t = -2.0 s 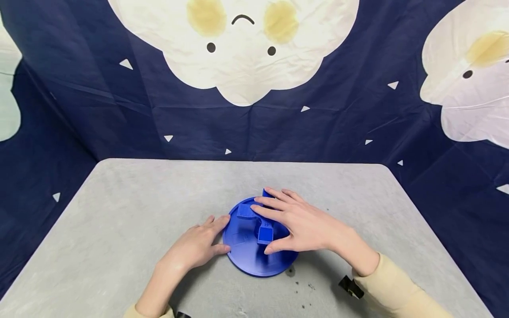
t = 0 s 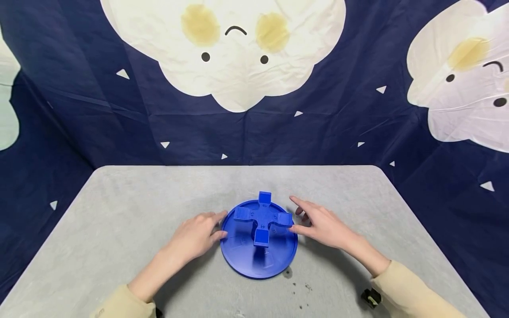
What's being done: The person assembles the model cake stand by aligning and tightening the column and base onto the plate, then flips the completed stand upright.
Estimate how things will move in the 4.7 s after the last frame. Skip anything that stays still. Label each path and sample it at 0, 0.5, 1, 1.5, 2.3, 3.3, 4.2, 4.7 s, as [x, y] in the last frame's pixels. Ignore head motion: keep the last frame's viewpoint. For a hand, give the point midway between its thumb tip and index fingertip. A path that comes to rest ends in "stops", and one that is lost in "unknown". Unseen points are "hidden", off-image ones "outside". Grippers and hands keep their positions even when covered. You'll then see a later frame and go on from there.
blue model cake stand: [259, 235] [259, 235] [259, 235] [259, 235] [260, 225] [260, 209] [260, 191] [262, 187]
left hand: [219, 224] [220, 226] [220, 228] [218, 227] [218, 216] [215, 202] [215, 180] [216, 177]
right hand: [282, 213] [282, 221] [281, 224] [282, 224] [285, 216] [286, 197] [290, 178] [294, 177]

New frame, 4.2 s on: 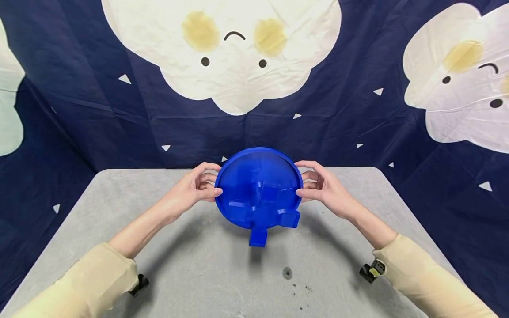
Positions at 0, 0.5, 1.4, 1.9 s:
left hand: [215, 182] [216, 179] [221, 187] [222, 196]
right hand: [289, 180] [293, 178] [294, 187] [292, 193]

